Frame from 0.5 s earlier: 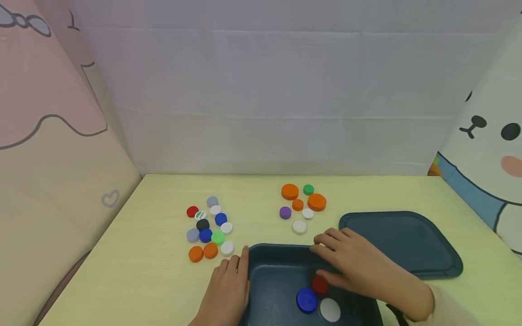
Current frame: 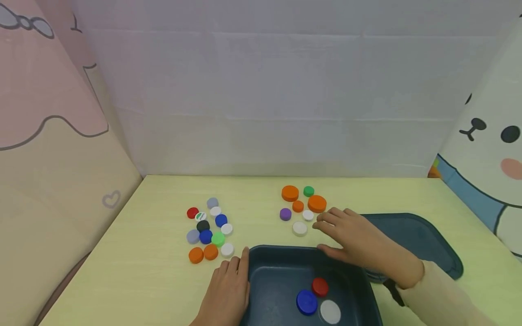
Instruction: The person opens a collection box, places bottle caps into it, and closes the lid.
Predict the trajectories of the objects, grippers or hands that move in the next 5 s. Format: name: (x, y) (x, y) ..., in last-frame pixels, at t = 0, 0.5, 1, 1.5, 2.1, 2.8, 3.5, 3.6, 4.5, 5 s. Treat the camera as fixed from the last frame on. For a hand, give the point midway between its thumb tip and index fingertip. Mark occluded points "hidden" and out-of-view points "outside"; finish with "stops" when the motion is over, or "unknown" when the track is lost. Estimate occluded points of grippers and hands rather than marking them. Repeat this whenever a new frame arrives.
white bottle cap: (299, 229) (299, 229) (299, 229) (299, 229) (299, 229) (302, 229) (310, 224) (311, 224) (315, 259) (307, 281)
right hand: (316, 240) (315, 226) (309, 226) (305, 227) (304, 227) (301, 231) (310, 225) (312, 225) (315, 259) (307, 282)

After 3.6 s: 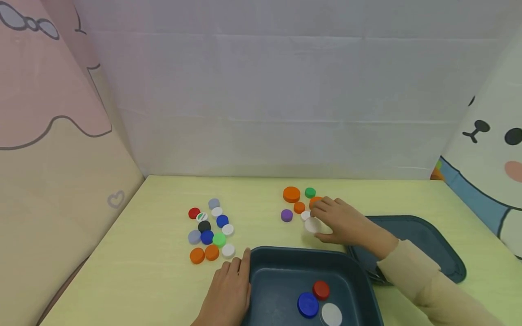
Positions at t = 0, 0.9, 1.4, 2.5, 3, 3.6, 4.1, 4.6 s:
white bottle cap: (312, 225) (316, 260) (308, 282) stops
right hand: (313, 227) (316, 261) (308, 283) (306, 286) (305, 284) (311, 261) (319, 228) (326, 209)

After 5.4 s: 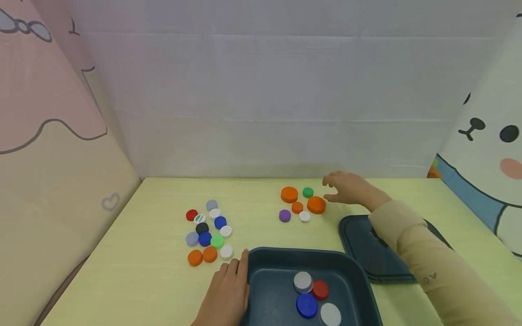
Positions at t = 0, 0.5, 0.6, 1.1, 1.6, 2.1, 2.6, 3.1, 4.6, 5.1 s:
large orange bottle cap: (316, 205) (316, 205) (316, 205) (316, 205) (318, 206) (318, 205) (321, 210) (324, 227) (322, 305) (318, 314)
right hand: (324, 193) (319, 204) (318, 206) (319, 208) (320, 209) (320, 208) (324, 214) (328, 230) (317, 308) (315, 315)

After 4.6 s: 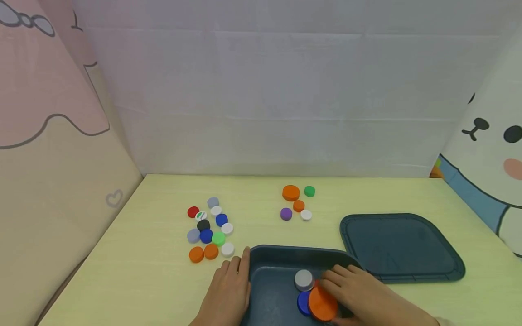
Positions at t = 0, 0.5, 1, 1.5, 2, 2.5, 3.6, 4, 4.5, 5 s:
large orange bottle cap: (323, 303) (320, 312) (311, 319) stops
small white bottle cap: (306, 215) (306, 215) (306, 215) (306, 215) (306, 215) (306, 215) (306, 215) (308, 214) (319, 216) (331, 234)
right hand: (318, 306) (316, 313) (315, 305) (317, 252) (319, 221) (314, 212) (308, 218) (310, 216) (321, 220) (332, 238)

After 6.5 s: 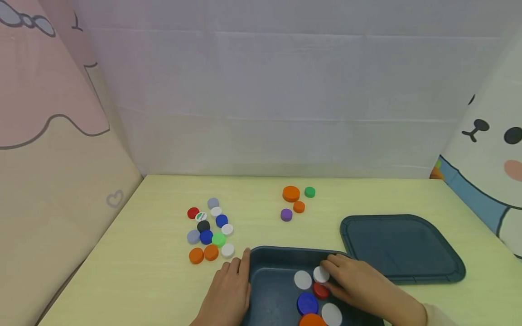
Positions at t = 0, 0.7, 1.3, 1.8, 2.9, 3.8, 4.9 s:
small orange bottle cap: (299, 206) (299, 206) (299, 206) (299, 206) (299, 206) (299, 207) (318, 213)
right hand: (322, 281) (321, 275) (319, 237) (317, 217) (304, 204) (300, 209) (320, 218)

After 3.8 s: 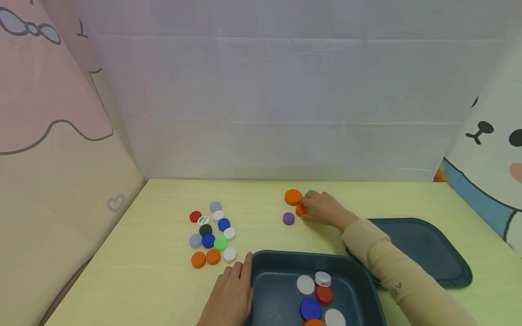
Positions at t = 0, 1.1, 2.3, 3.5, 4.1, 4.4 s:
small orange bottle cap: (301, 211) (321, 217) (337, 279) (340, 300) stops
right hand: (302, 212) (323, 221) (335, 283) (338, 308) (327, 277) (322, 258)

